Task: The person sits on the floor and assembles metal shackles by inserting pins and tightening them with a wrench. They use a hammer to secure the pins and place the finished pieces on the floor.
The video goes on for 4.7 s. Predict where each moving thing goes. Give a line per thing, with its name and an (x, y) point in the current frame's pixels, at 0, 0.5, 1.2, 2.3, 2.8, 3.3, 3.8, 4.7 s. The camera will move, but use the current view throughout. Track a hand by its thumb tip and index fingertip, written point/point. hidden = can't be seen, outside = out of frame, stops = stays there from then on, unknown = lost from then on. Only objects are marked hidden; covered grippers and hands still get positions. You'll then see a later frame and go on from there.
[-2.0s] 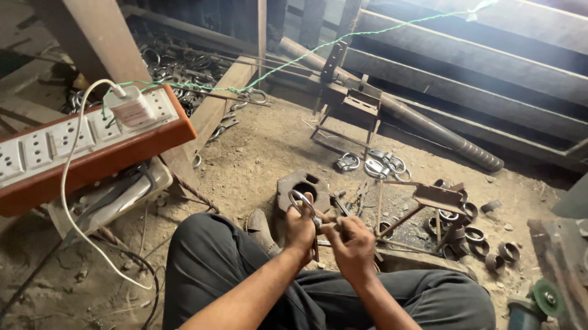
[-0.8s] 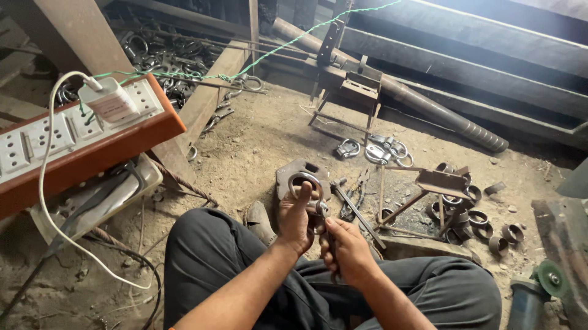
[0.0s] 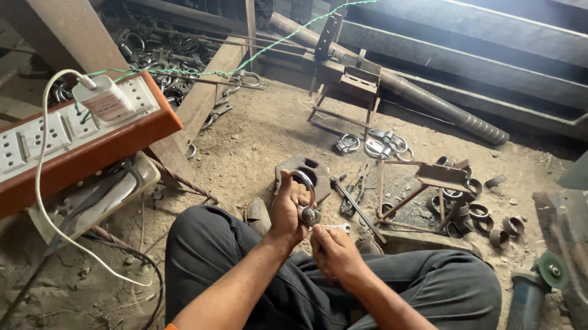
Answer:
steel shackle bow: (303, 187) (319, 191) (304, 186) (299, 186) (311, 188) (321, 190) (306, 188) (331, 209)
steel tab with rolled sleeve: (308, 219) (312, 227) (308, 218) (308, 216) (312, 219) (316, 229) (313, 217) (312, 235)
dark open-end wrench: (322, 242) (340, 230) (324, 242) (311, 250) (328, 243) (345, 229) (319, 247) (348, 233)
left hand: (281, 171)/(290, 198) (303, 172)/(307, 198) (280, 169)/(293, 196) (272, 175)/(290, 199) (289, 172)/(298, 198) (305, 171)/(307, 198) (281, 173)/(294, 201) (330, 183)/(323, 205)
right hand: (319, 225)/(317, 248) (327, 227)/(343, 240) (318, 223)/(318, 247) (319, 222)/(311, 243) (323, 223)/(327, 247) (327, 228)/(343, 234) (323, 224)/(318, 247) (332, 237)/(348, 237)

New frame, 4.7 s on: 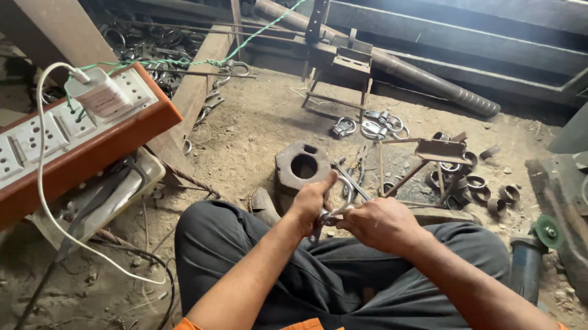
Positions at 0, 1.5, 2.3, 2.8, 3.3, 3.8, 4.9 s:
steel shackle bow: (335, 198) (340, 198) (306, 178) (329, 191) (305, 178) (301, 180) (325, 188)
steel tab with rolled sleeve: (319, 225) (317, 231) (314, 208) (320, 228) (315, 207) (313, 207) (315, 225)
dark open-end wrench: (355, 220) (354, 223) (329, 235) (349, 223) (338, 227) (324, 244) (351, 218)
left hand: (332, 172)/(326, 195) (338, 178)/(327, 203) (280, 165)/(293, 191) (318, 169)/(318, 191) (278, 165)/(289, 189) (271, 168)/(292, 194) (310, 167)/(318, 183)
right hand: (339, 226)/(355, 224) (339, 228)/(354, 224) (326, 210)/(329, 235) (333, 229)/(347, 229) (329, 220)/(328, 220) (326, 220)/(318, 232) (344, 218)/(345, 213)

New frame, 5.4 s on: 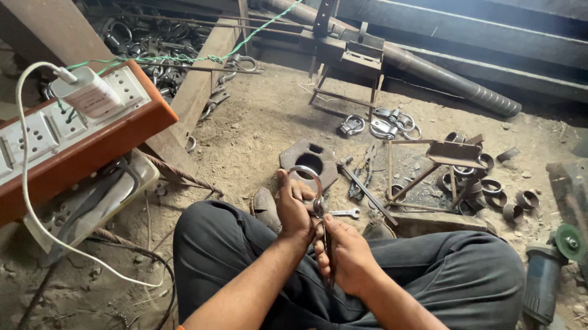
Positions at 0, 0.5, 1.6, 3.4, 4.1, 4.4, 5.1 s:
steel shackle bow: (305, 182) (305, 181) (314, 182) hidden (313, 186) (310, 185) (323, 184)
dark open-end wrench: (327, 248) (333, 238) (344, 207) hidden (343, 210) (340, 209) (348, 205)
small steel nut: hidden (317, 209) (324, 208) hidden (324, 215) (323, 214) (337, 205)
left hand: (276, 173)/(295, 197) (283, 168)/(296, 191) (290, 168)/(305, 195) (294, 172)/(309, 182) (289, 177)/(298, 198) (286, 175)/(296, 198) (300, 174)/(317, 184)
right hand: (330, 217)/(322, 234) (325, 221)/(330, 243) (323, 214)/(326, 210) (323, 224)/(324, 215) (327, 212)/(325, 218) (323, 212)/(325, 211) (341, 204)/(336, 204)

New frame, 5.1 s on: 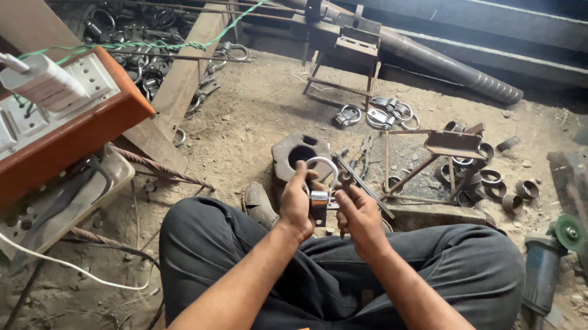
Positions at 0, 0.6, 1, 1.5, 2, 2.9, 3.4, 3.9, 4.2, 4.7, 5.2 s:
steel shackle bow: (320, 173) (330, 169) (311, 166) (305, 164) (304, 163) (368, 178) (366, 181) (374, 173) (380, 172) (339, 182) (321, 194)
steel tab with rolled sleeve: (319, 204) (322, 204) (313, 204) (315, 198) (315, 195) (349, 209) (344, 208) (357, 199) (363, 198) (359, 221) (360, 202)
dark open-end wrench: (345, 195) (379, 194) (340, 207) (386, 212) (369, 210) (393, 184) (387, 188) (395, 184) (399, 183) (344, 188) (323, 180)
steel bolt pin: (323, 196) (328, 192) (316, 187) (318, 185) (320, 183) (351, 198) (346, 195) (340, 185) (338, 195) (341, 202) (345, 208)
small steel nut: (334, 195) hidden hidden hidden hidden hidden hidden (313, 225) stops
left hand: (297, 163)/(314, 173) (316, 175)/(327, 192) (308, 173)/(321, 188) (305, 173)/(319, 188) (305, 174)/(317, 185) (344, 187)/(348, 190) (347, 187)/(345, 188) (331, 174)/(331, 179) (337, 184)/(338, 178) (340, 182)/(329, 178) (324, 172)/(326, 174)
right hand: (338, 194)/(333, 194) (387, 183)/(376, 172) (353, 218)/(349, 211) (371, 213)/(361, 202) (362, 204)/(356, 199) (383, 185)/(376, 188) (357, 198)/(363, 188) (355, 200)/(372, 181) (368, 198)/(380, 177) (366, 193)/(343, 191) (357, 196)/(353, 189)

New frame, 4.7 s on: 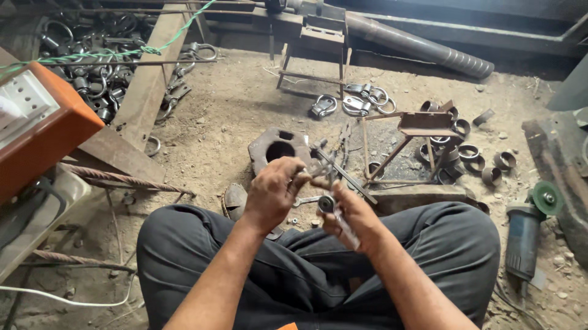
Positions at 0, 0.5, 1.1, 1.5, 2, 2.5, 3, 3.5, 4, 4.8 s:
steel shackle bow: (310, 176) (292, 190) (295, 216) (296, 220) (263, 175) (270, 163) (270, 164) (270, 163) (270, 161) (266, 159)
steel tab with rolled sleeve: (334, 213) (335, 193) (330, 217) (328, 223) (319, 210) (298, 219) stops
dark open-end wrench: (317, 182) (294, 176) (324, 197) (327, 204) (288, 207) stops
metal-handled hammer: (345, 174) (345, 174) (345, 174) (345, 174) (345, 174) (323, 166) (312, 128) (336, 127) (322, 159) (313, 167)
left hand: (309, 176)/(299, 173) (292, 168)/(295, 169) (316, 208)/(316, 205) (317, 211)/(319, 203) (258, 166)/(258, 164) (263, 168)/(263, 160) (267, 173)/(263, 174) (267, 173)/(262, 176) (263, 162)/(267, 169) (254, 155)/(263, 157)
right hand: (338, 183)/(316, 185) (330, 188)/(327, 181) (333, 230)/(332, 221) (331, 237)/(332, 227) (319, 216)/(320, 206) (335, 185)/(337, 175) (335, 152)/(330, 164) (348, 171)/(333, 191) (334, 182)/(330, 192) (340, 181)/(337, 169)

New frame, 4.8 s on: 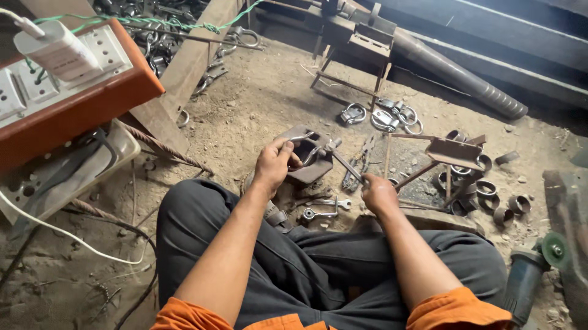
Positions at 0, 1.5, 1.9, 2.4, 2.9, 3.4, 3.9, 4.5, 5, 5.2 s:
steel shackle bow: (300, 149) (307, 163) (309, 162) (300, 148) (301, 153) (300, 157) (299, 157) (296, 158) (295, 155) (284, 152)
steel tab with rolled sleeve: (317, 215) (333, 175) (333, 174) (331, 200) (331, 207) stops
metal-handled hammer: (347, 166) (350, 165) (350, 165) (350, 165) (350, 173) (350, 177) (353, 177) (323, 172) (333, 163) (362, 153)
left hand: (291, 143)/(298, 147) (315, 157)/(315, 163) (312, 155)/(313, 161) (297, 154)/(297, 150) (292, 159)/(292, 157) (295, 165)/(293, 163) (294, 166)/(291, 167) (293, 164)/(293, 168) (288, 160)/(288, 161) (282, 156)/(281, 163)
right hand: (365, 185)/(364, 173) (348, 171)/(345, 174) (350, 168)/(346, 172) (343, 197)/(339, 194) (360, 195)/(362, 182) (349, 200)/(358, 186) (360, 188)/(363, 187) (335, 187)/(329, 199) (343, 187)/(342, 191) (368, 179)/(362, 188)

